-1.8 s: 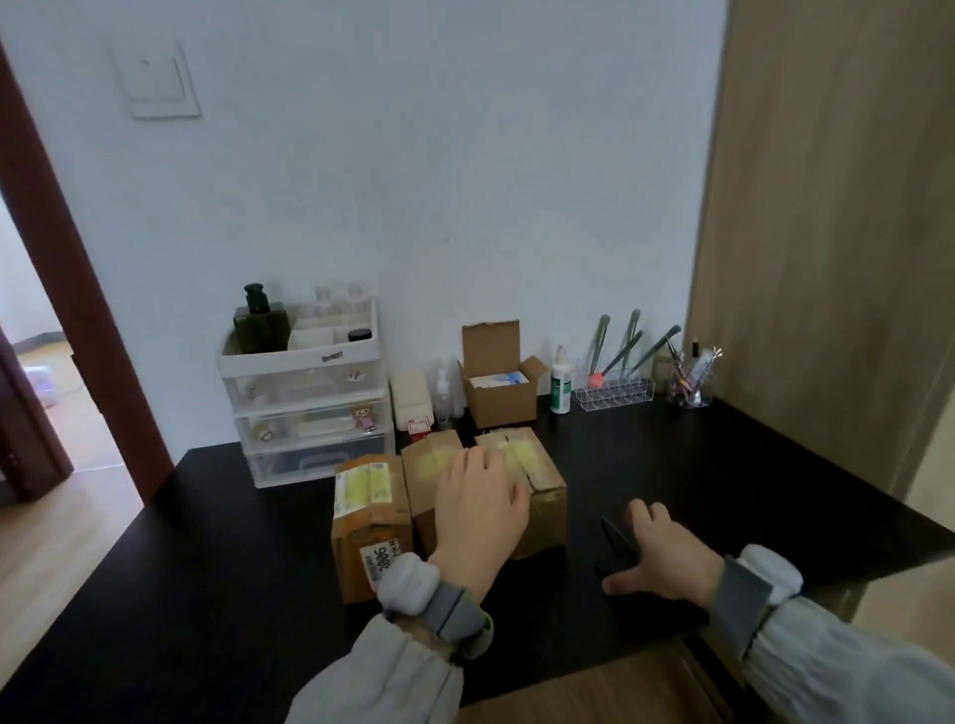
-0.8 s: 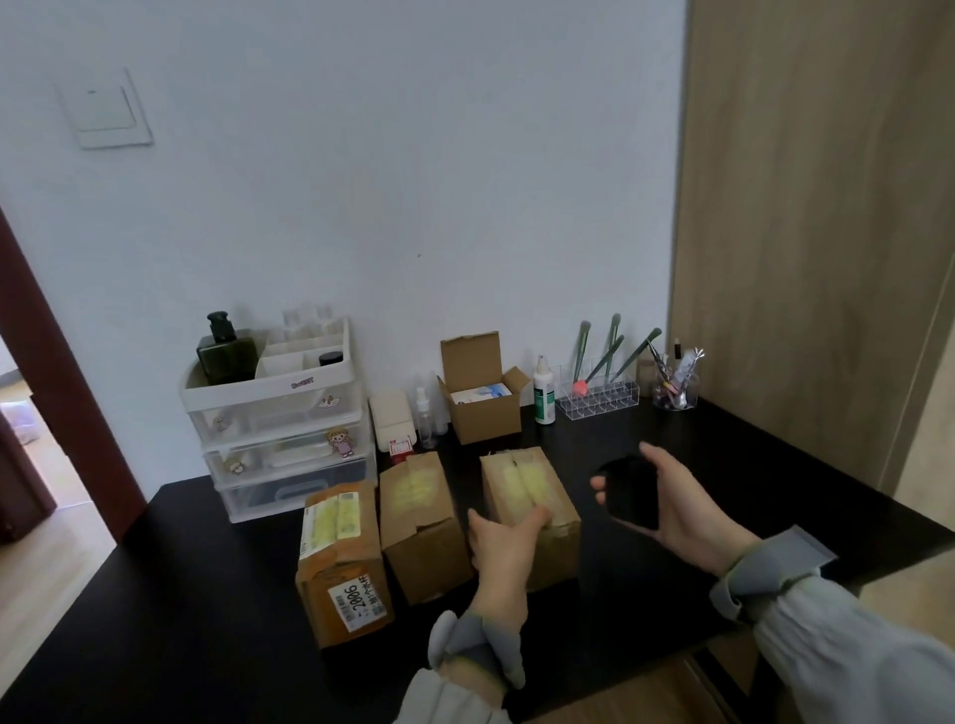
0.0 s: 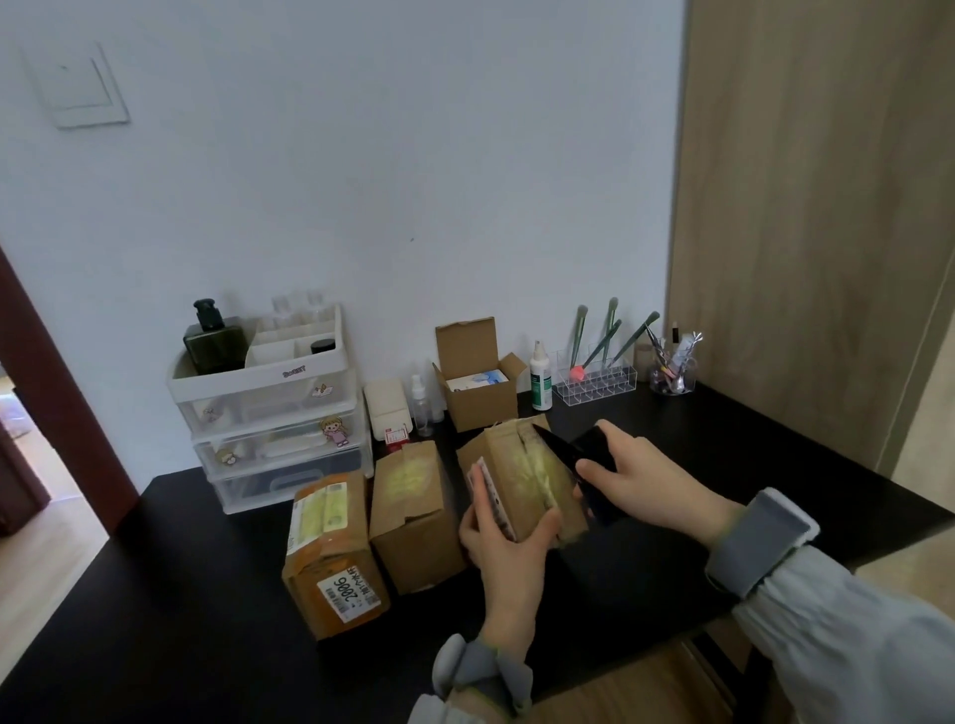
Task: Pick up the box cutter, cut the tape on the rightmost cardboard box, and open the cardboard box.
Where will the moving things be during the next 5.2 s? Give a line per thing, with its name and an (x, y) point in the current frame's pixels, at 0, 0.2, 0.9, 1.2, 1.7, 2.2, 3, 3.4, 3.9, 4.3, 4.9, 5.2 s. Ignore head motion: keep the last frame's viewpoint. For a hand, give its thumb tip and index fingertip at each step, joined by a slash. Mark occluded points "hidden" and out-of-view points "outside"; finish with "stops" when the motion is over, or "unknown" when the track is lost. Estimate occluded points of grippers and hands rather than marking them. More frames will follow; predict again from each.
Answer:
black box cutter: (585, 460) (579, 471) (606, 474) (610, 495) (668, 447) (609, 516) hidden hidden hidden hidden hidden hidden
brown cardboard box with white side label: (522, 481) (524, 483) (553, 491) (568, 490) (528, 474) (527, 478) (535, 476) (532, 467) (505, 470) (523, 468) (539, 476) (531, 474)
left hand: (560, 508)/(475, 460) (549, 494)/(481, 462) (592, 510)/(546, 460) (604, 512)/(563, 456) (542, 476)/(500, 448) (538, 480)/(492, 453) (527, 491)/(508, 432) (519, 483)/(512, 446) (480, 499)/(476, 450) (495, 509)/(483, 433) (505, 523)/(509, 439) (497, 517)/(489, 435)
right hand: (575, 462)/(582, 459) (569, 475)/(579, 468) (602, 483)/(606, 471) (602, 509)/(597, 492) (654, 452)/(664, 451) (604, 545)/(609, 501) (589, 464)/(578, 428) (578, 486)/(540, 473) (573, 530)/(560, 520) (559, 522)/(554, 515) (511, 487)/(525, 467) (500, 475)/(512, 494)

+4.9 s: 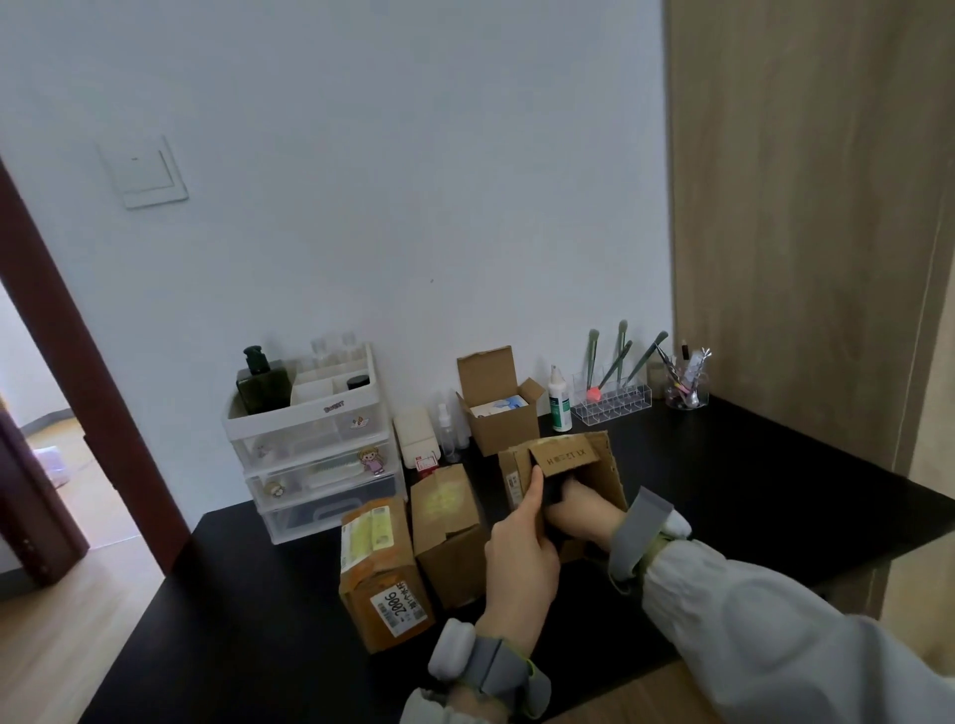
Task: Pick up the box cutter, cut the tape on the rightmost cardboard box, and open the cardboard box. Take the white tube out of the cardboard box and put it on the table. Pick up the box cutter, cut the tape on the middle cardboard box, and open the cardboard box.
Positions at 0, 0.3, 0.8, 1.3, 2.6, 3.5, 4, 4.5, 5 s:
black box cutter: hidden hidden (645, 543) hidden (671, 489) (476, 478) (488, 510) (481, 492) (490, 502)
brown cardboard box with white side label: (564, 485) (556, 485) (538, 497) (500, 490) stops
plain brown cardboard box with yellowish tape: (449, 533) (449, 533) (449, 533) (449, 533) (456, 528) (420, 537) (427, 537) (435, 539) (425, 541)
white tube: (540, 494) (543, 493) (582, 462) (586, 534) (560, 527) stops
left hand: (536, 532)/(534, 454) (528, 527)/(516, 452) (511, 471)/(498, 440) (491, 469)/(481, 427) (485, 525)/(447, 541) (470, 545)/(392, 523) (457, 547)/(398, 538) (478, 542)/(432, 523) (467, 547)/(419, 532)
right hand: (538, 500)/(550, 482) (528, 489)/(540, 508) (582, 458)/(600, 452) (574, 518)/(576, 495) (670, 511)/(681, 509) (469, 477)/(484, 469) (493, 509)/(500, 498) (489, 485)/(487, 476) (492, 496)/(489, 481)

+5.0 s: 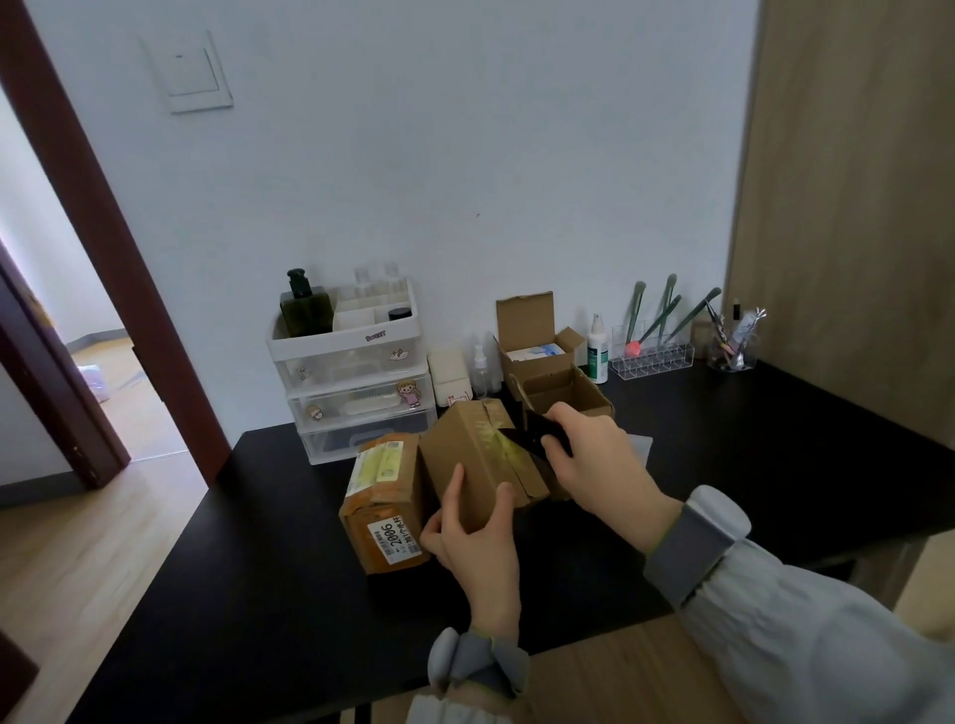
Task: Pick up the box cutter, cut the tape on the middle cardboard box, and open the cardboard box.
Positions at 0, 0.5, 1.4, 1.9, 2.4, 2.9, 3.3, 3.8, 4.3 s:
black box cutter: (539, 436) (534, 440) (527, 453) (535, 473) (532, 454) (530, 446) (539, 433) (546, 415) (533, 444)
left hand: (511, 478)/(466, 459) (511, 490)/(457, 472) (511, 499)/(457, 476) (499, 491)/(447, 472) (495, 493)/(447, 475) (511, 502)/(434, 474) (509, 503)/(434, 476) (526, 511)/(478, 467) (524, 506)/(473, 469)
right hand: (540, 432)/(536, 417) (535, 440)/(531, 419) (531, 456)/(525, 443) (541, 477)/(533, 458) (538, 447)/(529, 432) (536, 448)/(531, 430) (543, 424)/(541, 416) (550, 404)/(548, 403) (537, 446)/(533, 440)

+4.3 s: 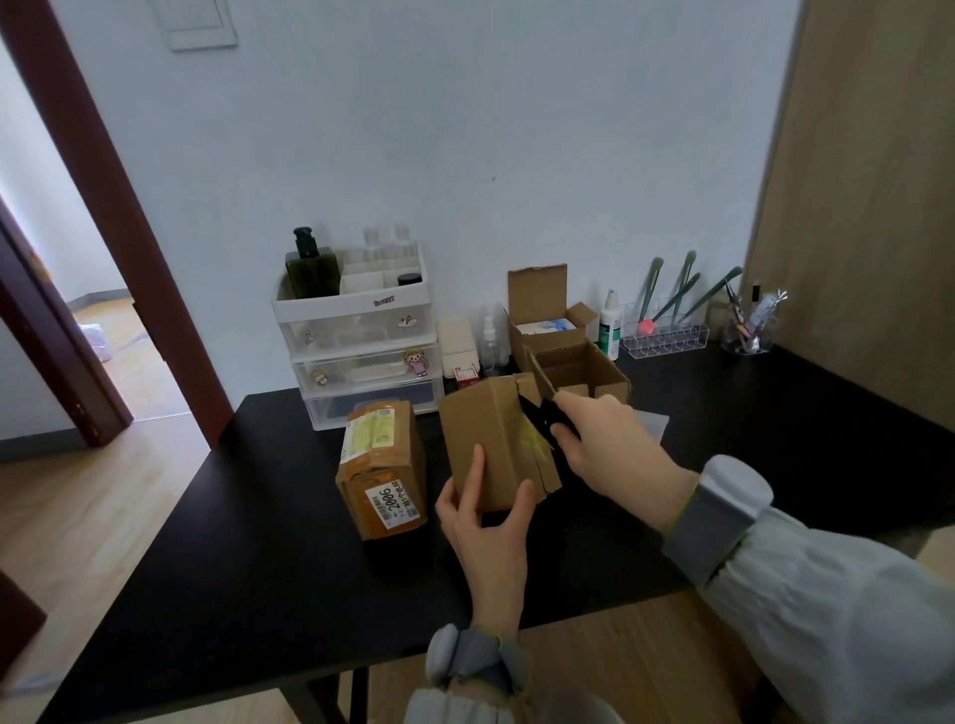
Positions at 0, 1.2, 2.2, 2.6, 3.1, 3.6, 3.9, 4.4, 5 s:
black box cutter: (546, 418) (549, 451) (566, 489) (564, 474) (563, 454) (581, 454) (570, 458) (564, 469) (544, 454)
left hand: (535, 480)/(485, 440) (516, 476)/(467, 443) (506, 472)/(454, 444) (514, 477)/(468, 446) stops
right hand: (551, 419)/(546, 414) (555, 451)/(542, 444) (564, 492)/(554, 485) (559, 474)/(552, 472) (560, 452)/(553, 457) (578, 456)/(578, 461) (569, 463)/(567, 465) (564, 476)/(556, 466) (545, 445)/(539, 439)

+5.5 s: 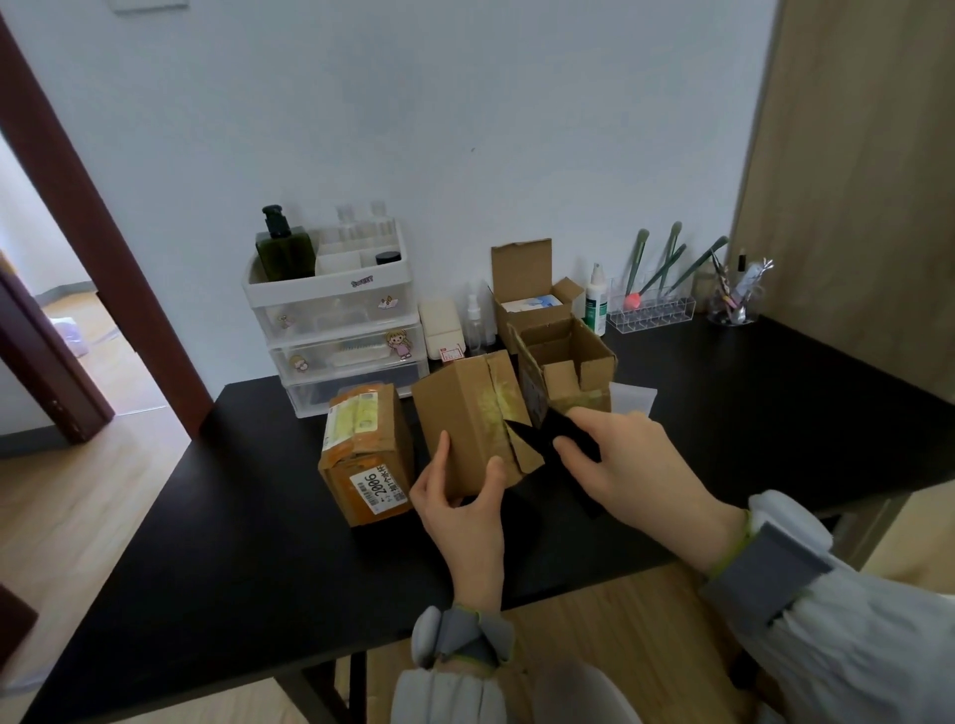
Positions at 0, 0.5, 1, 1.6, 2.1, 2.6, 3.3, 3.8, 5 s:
black box cutter: (549, 436) (542, 434) (531, 420) (559, 415) (703, 452) (708, 450) (728, 444) stops
plain brown cardboard box with yellowish tape: (476, 422) (474, 422) (487, 424) (473, 418) (471, 417) (480, 415) (478, 434) (477, 421) (468, 392)
left hand: (500, 456)/(447, 429) (500, 456)/(446, 429) (522, 468)/(471, 430) (504, 459)/(454, 430) (499, 457)/(446, 432) (504, 454)/(449, 427) (479, 471)/(430, 442) (515, 438)/(460, 367) (436, 451)/(439, 394)
right hand: (550, 436)/(550, 438) (543, 436)/(536, 429) (527, 420)/(528, 419) (564, 418)/(559, 420) (705, 431)/(734, 429) (609, 392)/(602, 358) (503, 421)/(506, 337) (519, 421)/(487, 404) (475, 441)/(485, 383)

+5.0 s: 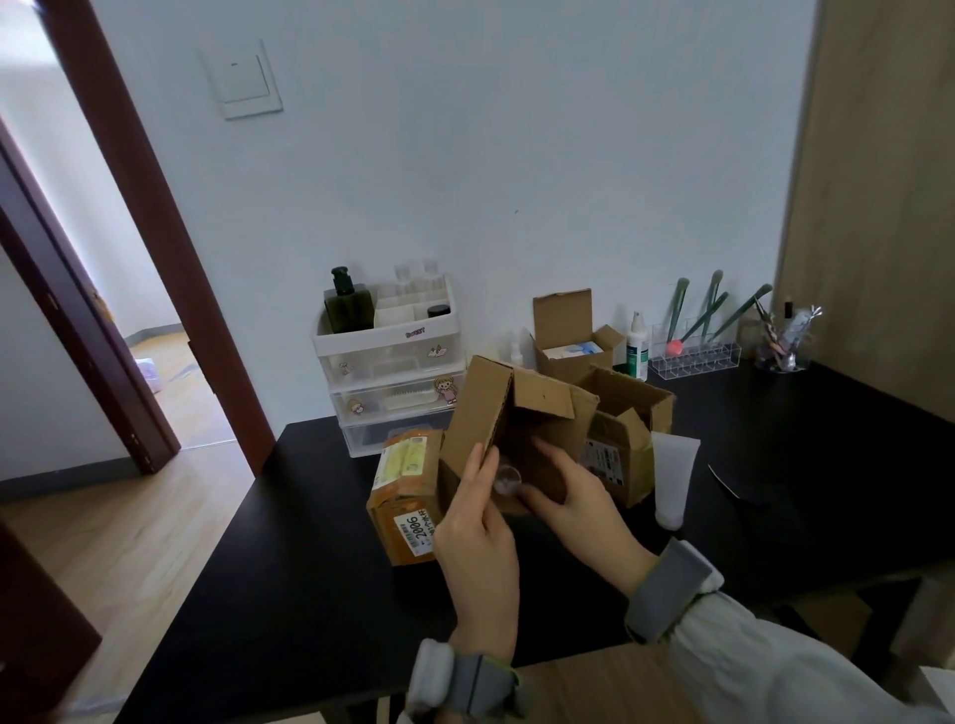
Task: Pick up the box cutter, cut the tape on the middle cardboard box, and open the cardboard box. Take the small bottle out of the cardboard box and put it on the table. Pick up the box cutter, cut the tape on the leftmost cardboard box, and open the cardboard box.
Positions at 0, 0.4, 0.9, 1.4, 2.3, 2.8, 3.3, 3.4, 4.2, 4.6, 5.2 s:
plain brown cardboard box with yellowish tape: (516, 440) (520, 455) (511, 450) (532, 445) (499, 454) stops
orange-brown cardboard box with 9007 label: (406, 496) (406, 496) (406, 496) (406, 496) (406, 496) (406, 496) (406, 496) (406, 496) (415, 494) (400, 486) (384, 483)
small clear spray bottle: (507, 481) (507, 481) (510, 489) (515, 488) (585, 409) (586, 452) (589, 499) (590, 500) (578, 495) (568, 491) (568, 491)
left hand: (484, 494)/(487, 440) (479, 493)/(500, 463) (487, 504)/(512, 486) (493, 487)/(505, 456) (473, 466)/(483, 450) (517, 480)/(522, 445) (494, 494)/(499, 461) (486, 494)/(490, 461) (420, 475)/(372, 491) (422, 504)/(419, 503) (401, 499)/(381, 493)
right hand: (520, 486)/(529, 430) (514, 506)/(499, 464) (503, 509)/(495, 477) (517, 498)/(506, 468) (578, 373)/(594, 323) (577, 480)/(571, 460) (568, 537)/(574, 511) (572, 543)/(586, 498) (561, 461)/(558, 472) (420, 507)/(441, 465) (489, 465)/(474, 420)

